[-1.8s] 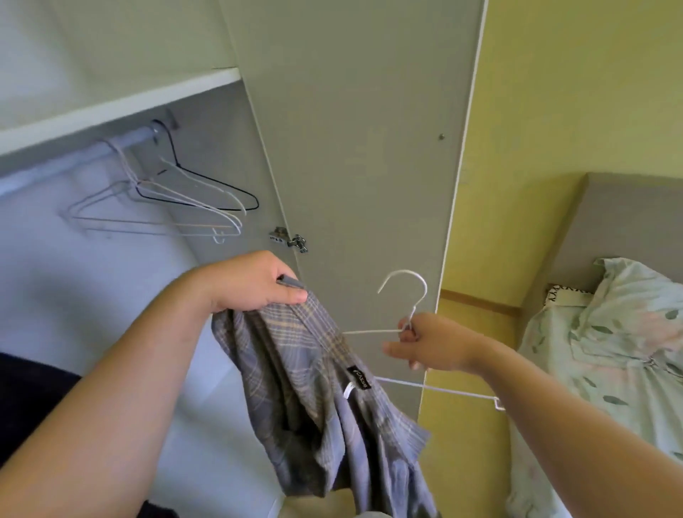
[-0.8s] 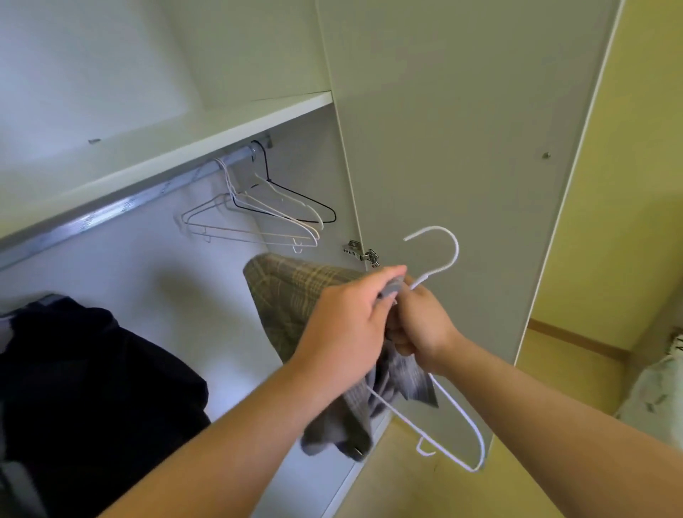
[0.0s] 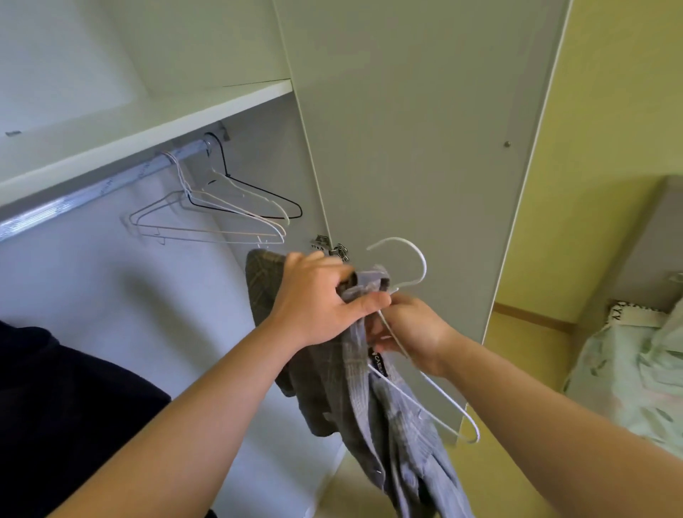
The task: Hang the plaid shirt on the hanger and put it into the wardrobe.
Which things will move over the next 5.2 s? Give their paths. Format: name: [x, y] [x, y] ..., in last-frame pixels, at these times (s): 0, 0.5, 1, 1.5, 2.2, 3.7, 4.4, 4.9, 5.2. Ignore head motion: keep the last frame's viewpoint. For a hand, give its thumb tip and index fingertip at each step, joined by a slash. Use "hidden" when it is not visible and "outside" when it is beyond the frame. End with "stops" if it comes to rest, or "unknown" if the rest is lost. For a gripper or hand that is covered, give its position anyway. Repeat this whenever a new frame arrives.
gray plaid shirt: [347, 385] [324, 375] [325, 354] [325, 379] [330, 388] [315, 324] [284, 330] [231, 315] [209, 294]
white wire hanger: [376, 326] [372, 320] [329, 298] [295, 285] [297, 328] [285, 249] [254, 272] [203, 251] [174, 224]
left hand: [389, 286]/[349, 298] [388, 284]/[364, 283] [335, 263]/[338, 251] [299, 253]/[296, 254] [304, 298]/[290, 304] [279, 287]/[270, 288] [209, 264]/[216, 253] [177, 234]/[180, 234] [142, 211]/[146, 210]
right hand: [374, 324]/[362, 321] [347, 363]/[348, 363] [363, 341]/[388, 348] [449, 370]/[443, 372] [379, 277]/[386, 282] [307, 239]/[310, 233] [275, 258]/[278, 253] [218, 235]/[221, 226] [186, 212]/[191, 202]

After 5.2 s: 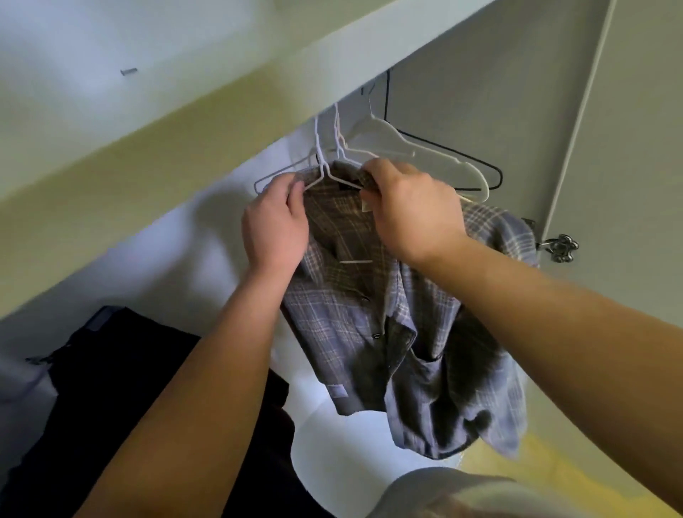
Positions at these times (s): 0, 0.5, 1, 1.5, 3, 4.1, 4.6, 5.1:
gray plaid shirt: [390, 315] [374, 286] [357, 295] [336, 287] [368, 303] [353, 309] [357, 314] [359, 316]
white wire hanger: [334, 203] [323, 194] [321, 206] stops
left hand: [295, 183]/[297, 181] [289, 206]/[280, 190] [320, 277]/[290, 254] [332, 339]/[323, 329] [336, 278]/[343, 277] [336, 290]/[334, 291] [347, 295]/[351, 290] [349, 292]/[348, 294]
right hand: [366, 188]/[369, 170] [346, 182]/[350, 163] [381, 219]/[393, 208] [408, 324]/[406, 319] [371, 286]/[373, 279] [352, 302]/[358, 301] [357, 293]/[359, 288] [362, 294]/[359, 295]

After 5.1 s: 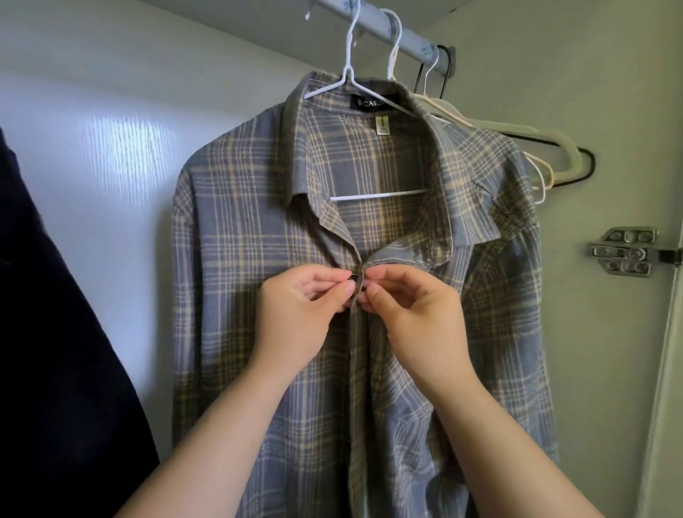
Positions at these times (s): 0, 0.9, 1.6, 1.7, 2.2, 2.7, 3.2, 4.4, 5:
left hand: [349, 282]/[349, 273] [336, 270]/[341, 275] [339, 304]/[349, 290] [339, 308]/[350, 289] [330, 352]/[311, 328] [314, 334]/[304, 329] [345, 360]/[348, 345] [354, 372]/[360, 372] [349, 369]/[354, 357]
right hand: [371, 287]/[367, 277] [340, 291]/[360, 284] [336, 347]/[353, 313] [334, 356]/[353, 325] [357, 352]/[357, 359] [365, 365]/[371, 373] [375, 370]/[384, 384] [371, 388]/[370, 391] [369, 389]/[356, 371]

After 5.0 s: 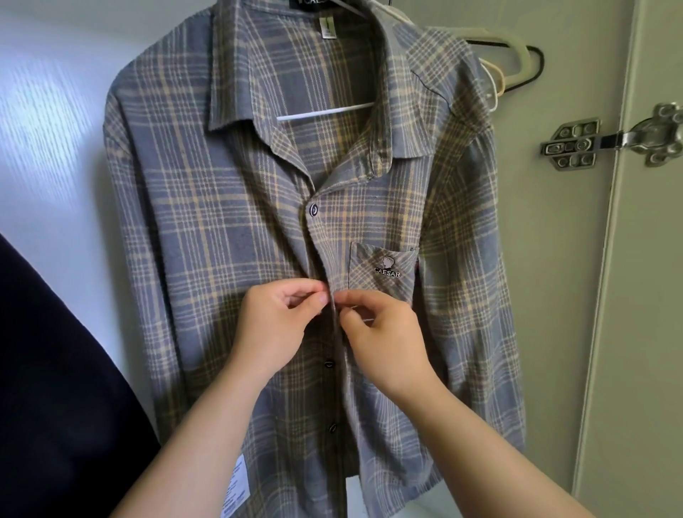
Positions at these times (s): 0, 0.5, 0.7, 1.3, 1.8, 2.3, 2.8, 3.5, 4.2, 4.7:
gray plaid shirt: [326, 267] [325, 265] [329, 263] [322, 267] [321, 267] [319, 266] [324, 267] [322, 266] [309, 265] [321, 264]
left hand: [327, 292]/[331, 279] [318, 297]/[328, 287] [333, 281]/[328, 284] [312, 288]/[305, 287] [315, 289]/[310, 289] [315, 296]/[323, 304] [311, 296]/[322, 309] [328, 312]/[323, 301] [320, 370]/[314, 358] [293, 360]/[275, 342]
right hand: [350, 310]/[334, 296] [331, 301]/[336, 295] [330, 294]/[335, 297] [324, 298]/[326, 300] [335, 293]/[333, 309] [329, 297]/[330, 311] [335, 296]/[332, 306] [333, 351]/[335, 326] [304, 352]/[323, 345] [344, 360]/[344, 360]

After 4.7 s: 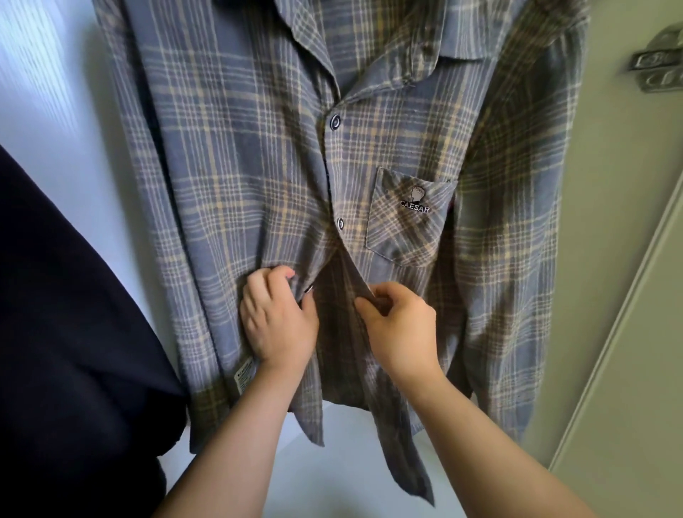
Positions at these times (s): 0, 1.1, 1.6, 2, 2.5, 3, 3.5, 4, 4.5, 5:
gray plaid shirt: [341, 192] [339, 200] [333, 214] [330, 215] [335, 213] [338, 210] [339, 206] [328, 203] stops
left hand: [305, 294]/[287, 274] [312, 316]/[329, 302] [323, 299]/[329, 292] [323, 302]/[331, 295] [322, 309]/[328, 303] [345, 310]/[334, 311] [332, 302]/[328, 317] [318, 296]/[318, 294] [325, 298]/[321, 293] [323, 305]/[318, 294]
right hand: [361, 296]/[361, 296] [347, 321]/[343, 321] [339, 305]/[339, 303] [339, 308]/[335, 307] [338, 315]/[335, 318] [333, 322]/[333, 325] [332, 320]/[336, 317] [327, 317]/[329, 312] [334, 309]/[333, 313] [338, 309]/[335, 312]

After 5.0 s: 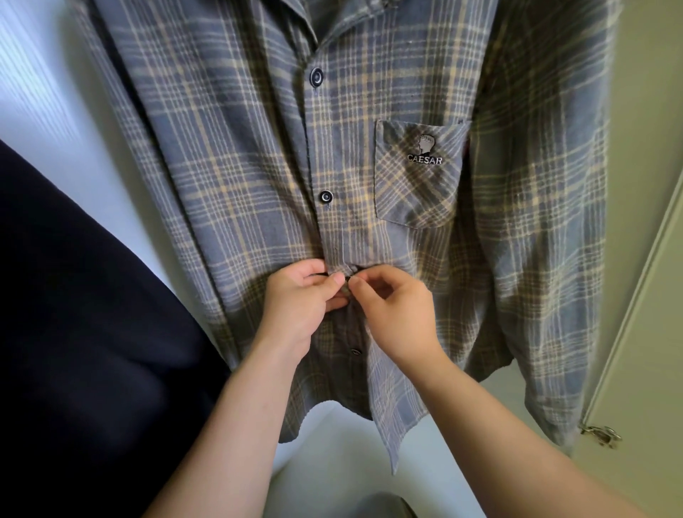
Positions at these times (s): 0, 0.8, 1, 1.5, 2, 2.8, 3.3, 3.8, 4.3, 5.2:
left hand: [340, 276]/[333, 267] [345, 290]/[342, 273] [336, 283]/[346, 274] [333, 284]/[338, 287] [351, 346]/[352, 342] [349, 337]/[340, 339] [347, 356]/[351, 331] [342, 342]/[345, 333] [341, 343]/[343, 339] [346, 340]/[333, 348]
right hand: [355, 278]/[353, 282] [353, 284]/[356, 295] [337, 319]/[346, 304] [339, 336]/[351, 324] [340, 361]/[349, 346] [371, 339]/[373, 349] [362, 347]/[367, 353] [358, 346]/[354, 353] [358, 348]/[348, 339] [353, 347]/[354, 354]

